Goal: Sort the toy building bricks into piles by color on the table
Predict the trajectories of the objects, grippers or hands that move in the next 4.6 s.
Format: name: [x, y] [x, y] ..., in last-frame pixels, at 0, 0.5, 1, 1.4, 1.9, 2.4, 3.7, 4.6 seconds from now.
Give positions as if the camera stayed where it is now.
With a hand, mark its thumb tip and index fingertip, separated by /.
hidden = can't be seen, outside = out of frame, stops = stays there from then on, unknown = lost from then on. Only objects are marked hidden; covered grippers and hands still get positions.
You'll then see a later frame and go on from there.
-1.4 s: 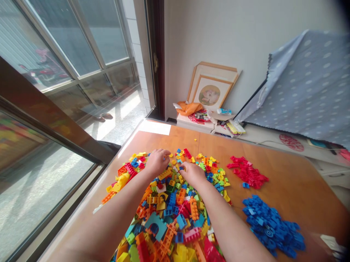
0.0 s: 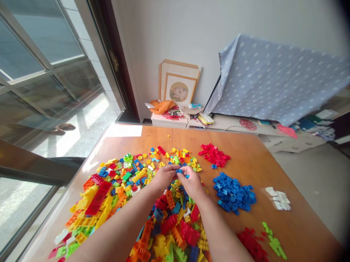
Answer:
handful of small blue bricks: [181, 172] [201, 181] [239, 190] [226, 186] hidden hidden hidden hidden
left hand: [179, 173]/[180, 168] [196, 177]/[193, 171] [169, 163]/[169, 161] [164, 175]/[165, 176] [154, 180]/[154, 184] [157, 180]/[158, 183] [169, 171]/[167, 174] [160, 166]/[163, 164]
right hand: [177, 174]/[178, 172] [199, 181]/[199, 176] [236, 186]/[237, 185] [232, 177]/[223, 176] [191, 176]/[190, 173] [168, 180]/[166, 180] [196, 157]/[186, 160] [187, 167]/[185, 164]

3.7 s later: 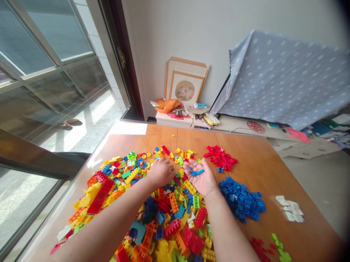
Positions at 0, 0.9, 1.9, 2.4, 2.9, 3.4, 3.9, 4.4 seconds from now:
few small blue bricks: [197, 172] [193, 178] [207, 221] hidden hidden hidden hidden hidden
heap of mixed-color toy bricks: [153, 207] [153, 207] [153, 207] [147, 215] [146, 218] [134, 221] [131, 217] [132, 216]
left hand: [175, 172]/[172, 174] [165, 167]/[168, 165] [147, 174]/[144, 173] [175, 205]/[169, 200] [140, 190]/[145, 186] [88, 166]/[95, 161] [94, 165]/[104, 160] [101, 168]/[113, 164]
right hand: [203, 159]/[193, 161] [194, 169]/[191, 166] [204, 206]/[201, 202] [185, 192]/[186, 191] [167, 186]/[167, 182] [134, 172]/[132, 172] [131, 169]/[130, 170] [133, 174]/[133, 173]

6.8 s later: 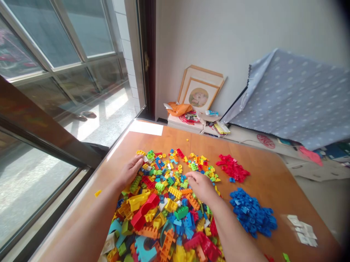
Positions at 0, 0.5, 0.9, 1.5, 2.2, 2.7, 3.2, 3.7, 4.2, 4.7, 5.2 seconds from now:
right hand: [190, 178]/[185, 176] [198, 167]/[194, 167] [207, 166]/[203, 162] [202, 180]/[198, 177] [204, 178]/[201, 176] [218, 177]/[216, 175] [216, 179]/[215, 178] [209, 173]/[208, 174] [206, 174]/[207, 178] [209, 170]/[208, 170] [208, 170]/[206, 172]

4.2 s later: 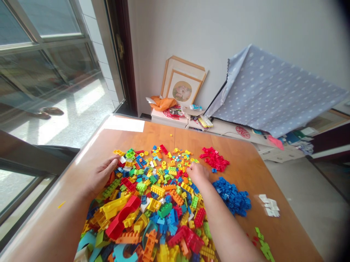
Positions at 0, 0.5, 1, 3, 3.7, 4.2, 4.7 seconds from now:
left hand: [119, 160]/[122, 160] [121, 160]/[123, 160] [122, 160]/[124, 160] [128, 160]/[125, 157] [128, 162]/[124, 159] [130, 162]/[127, 160] [138, 169]/[136, 164]
right hand: [189, 168]/[191, 172] [192, 164]/[192, 164] [191, 165]/[190, 166] unknown

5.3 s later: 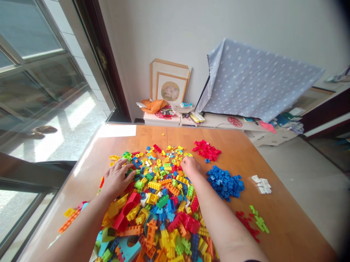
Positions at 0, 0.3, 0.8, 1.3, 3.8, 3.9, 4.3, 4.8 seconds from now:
left hand: [134, 172]/[134, 166] [134, 171]/[133, 166] [117, 164]/[120, 165] [75, 185]/[88, 184] outside/[119, 236] unknown
right hand: [184, 162]/[184, 165] [186, 163]/[187, 165] [220, 199]/[218, 195] [227, 220]/[225, 213] [253, 217]/[251, 216] [255, 217]/[251, 214] [251, 221]/[246, 214] [240, 244]/[237, 234]

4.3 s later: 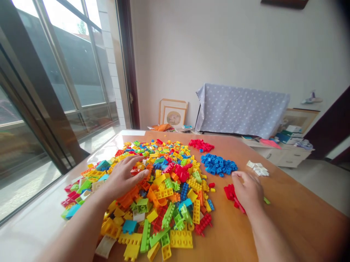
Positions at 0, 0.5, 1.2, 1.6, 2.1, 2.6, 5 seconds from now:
heap of mixed-color toy bricks: [149, 191] [149, 191] [147, 192] [146, 191] [143, 194] [142, 195] [136, 189]
left hand: [146, 174]/[145, 158] [144, 172]/[144, 165] [137, 163]/[138, 163] [139, 165]/[139, 163] [139, 164]/[140, 164] [139, 165]/[140, 163] [138, 166]/[137, 162]
right hand: [235, 176]/[233, 176] [218, 178]/[217, 175] [157, 212]/[155, 183] [149, 194]/[147, 175] [153, 193]/[147, 179] [151, 165]/[149, 158] [181, 171]/[180, 170]

